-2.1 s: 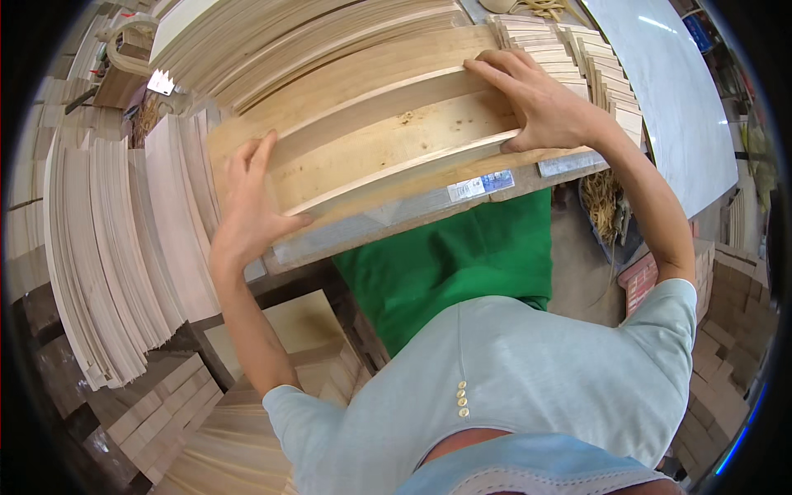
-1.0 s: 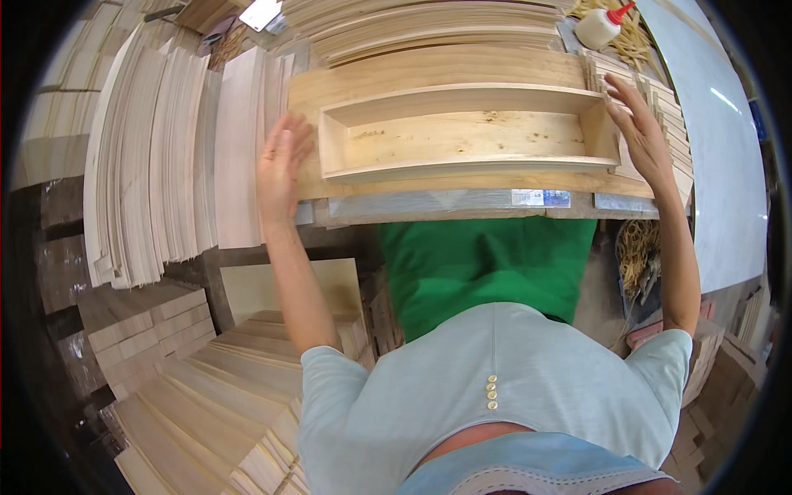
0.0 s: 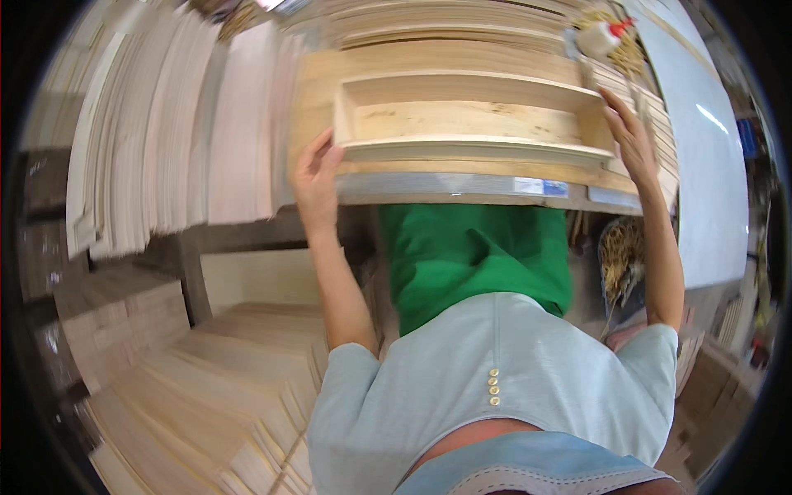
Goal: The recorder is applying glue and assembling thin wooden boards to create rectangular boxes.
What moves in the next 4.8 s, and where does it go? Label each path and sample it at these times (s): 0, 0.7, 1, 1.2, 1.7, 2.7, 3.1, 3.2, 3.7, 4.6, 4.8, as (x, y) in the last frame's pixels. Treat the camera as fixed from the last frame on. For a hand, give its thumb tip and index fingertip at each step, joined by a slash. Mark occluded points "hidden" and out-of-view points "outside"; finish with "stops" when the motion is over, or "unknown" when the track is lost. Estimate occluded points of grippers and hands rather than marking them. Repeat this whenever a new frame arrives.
assembled long wooden box: (473, 118) (459, 115) (459, 101) (440, 85) (98, 416) hidden hidden hidden hidden hidden hidden
long pale yellow wooden board: hidden hidden hidden hidden hidden outside outside outside outside (475, 149) (483, 142)
long wooden board with striped grain: hidden hidden hidden hidden hidden hidden hidden hidden outside (449, 91) (449, 91)
left hand: (332, 150)/(328, 135) (359, 236)/(350, 224) (381, 255)/(376, 247) (379, 253)/(376, 244) (377, 276)/(371, 264) (373, 229)/(378, 217) outside outside outside (362, 183)/(341, 153) (367, 173)/(344, 124)
right hand: (604, 109)/(597, 90) (550, 89)/(540, 71) (557, 81)/(545, 76) (555, 75)/(539, 75) unknown

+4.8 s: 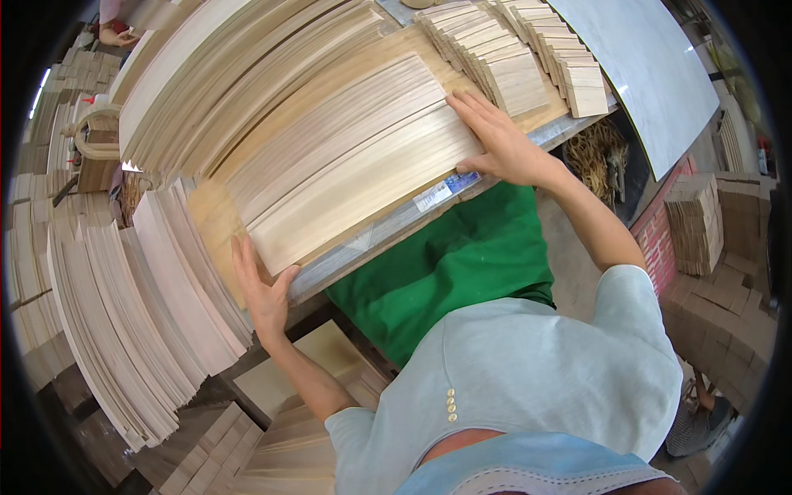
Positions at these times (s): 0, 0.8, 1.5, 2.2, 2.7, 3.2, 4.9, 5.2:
white glue bottle with red nozzle: outside outside outside outside (417, 183) (375, 153) (224, 135) (264, 94)
left hand: (293, 265)/(249, 237) (299, 264)/(249, 234) (327, 250)/(266, 204) (336, 225)/(296, 183) (412, 196)/(384, 157) (380, 166)/(369, 143) (334, 247)/(292, 196) (334, 246)/(293, 195)
right hand: (466, 162)/(451, 99) (456, 162)/(439, 97) (454, 36)/outside outside (432, 188)/(389, 120) (419, 154)/(393, 123) (221, 152)/(224, 114) (265, 107)/(267, 70)

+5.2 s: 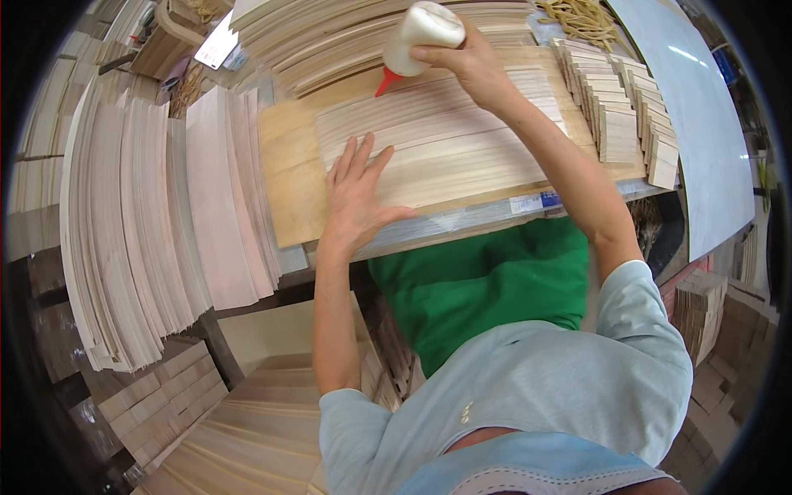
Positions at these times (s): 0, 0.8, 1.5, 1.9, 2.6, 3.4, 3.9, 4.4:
white glue bottle with red nozzle: (418, 40) (592, 42) (542, 72) (367, 108) (396, 106) (618, 102) (643, 108) (649, 104)
left hand: (410, 216)/(389, 150) (405, 217)/(383, 150) (356, 204)/(318, 142) (361, 203)/(316, 141) (361, 203)/(318, 141) (350, 207)/(318, 144) (352, 206)/(323, 140) (453, 201)/(464, 127)
right hand: (415, 51)/(423, 21) (585, 51)/(589, 22) (557, 74)/(543, 52) (362, 122)/(369, 84) (390, 120)/(400, 80) (610, 109)/(617, 78) (640, 109)/(636, 89) (653, 109)/(647, 90)

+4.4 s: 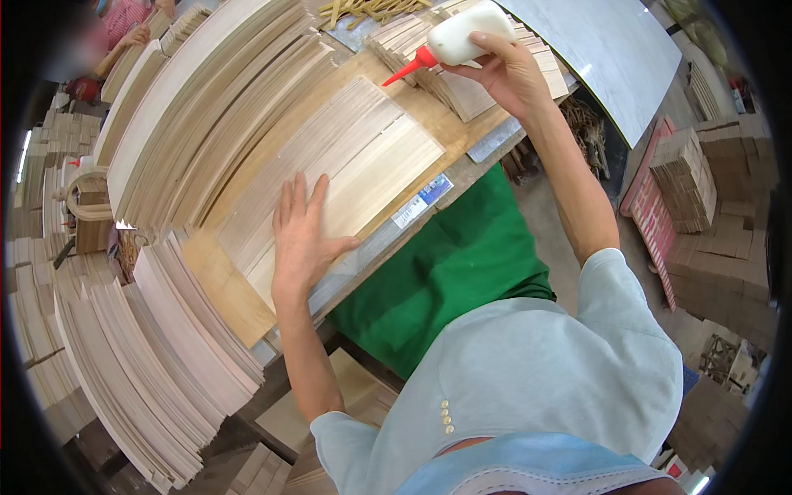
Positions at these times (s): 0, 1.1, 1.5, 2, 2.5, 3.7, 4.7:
white glue bottle with red nozzle: (464, 37) (421, 31) (430, 38) (459, 58) (492, 82) (344, 94) (206, 294)
left hand: (352, 243)/(321, 179) (356, 242)/(321, 182) (354, 241)/(319, 182) (352, 240)/(318, 181) (351, 239)/(318, 180) (360, 225)/(325, 175) (364, 221)/(309, 171)
right hand: (479, 36)/(467, 21) (420, 25)/(447, 5) (424, 39)/(461, 18) (453, 57)/(482, 35) (489, 81)/(512, 58) (361, 82)/(345, 67) (210, 293)/(191, 269)

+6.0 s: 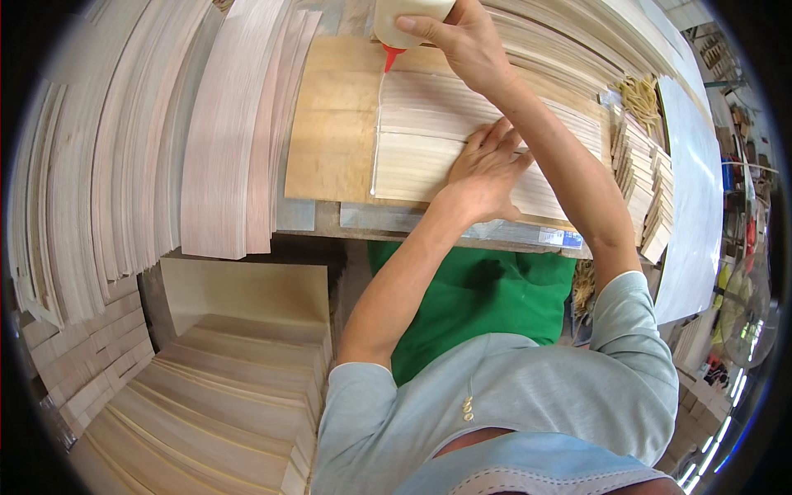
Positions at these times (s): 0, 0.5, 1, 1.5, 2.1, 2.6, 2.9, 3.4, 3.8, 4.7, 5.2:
white glue bottle with red nozzle: (408, 17) (654, 102) (609, 109) (609, 108) (620, 115) stops
long pinkish thin wooden board: (223, 124) (223, 124) (223, 124) (223, 124) (222, 98) (587, 210) (578, 180) (552, 158) (548, 150) (572, 159) (574, 161)
small square wooden end piece: hidden hidden hidden hidden hidden hidden hidden hidden (631, 206) (620, 201) (608, 193)
left hand: (512, 207)/(531, 148) (505, 209)/(532, 153) (498, 199)/(511, 139) (316, 116)/(285, 77) (247, 104)/(198, 91) (438, 240)/(458, 169) (434, 164)/(445, 135) (381, 117)/(378, 99) (394, 116)/(389, 99) (499, 132)/(497, 116) (503, 134)/(504, 118)
right hand: (402, 22)/outside (679, 103)/(656, 76) (614, 116)/(615, 98) (612, 107)/(612, 104) (604, 209)/(606, 183) (613, 199)/(627, 174) (612, 182)/(613, 171) (608, 169)/(607, 158) (611, 168)/(611, 156) (619, 212)/(647, 209) (625, 205)/(634, 191)

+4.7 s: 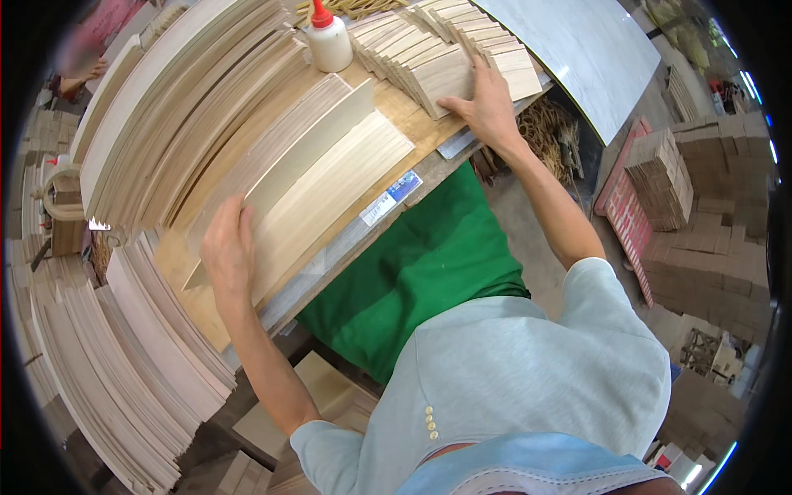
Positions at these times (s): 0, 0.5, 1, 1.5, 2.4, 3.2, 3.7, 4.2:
long pinkish thin wooden board: (295, 161) (292, 165) (300, 158) (251, 208) stops
small square wooden end piece: (445, 84) (409, 102) (391, 105) (386, 114) hidden (402, 106) stops
small square wooden end piece: hidden (441, 68) (441, 68) (427, 74) (329, 169) (208, 310) (209, 306) (216, 309)
left hand: (246, 208)/(237, 200) (249, 207)/(241, 196) (248, 208)/(243, 195) (265, 210)/(232, 177) (336, 215)/(302, 192) (219, 320)/(212, 317) (228, 314)/(215, 311) (206, 233)/(167, 201)
right hand: (447, 98)/(473, 60) (416, 101)/(415, 76) (396, 118)/(396, 82) (423, 99)/(454, 50) (402, 136)/(387, 110) (407, 84)/(393, 70) unknown

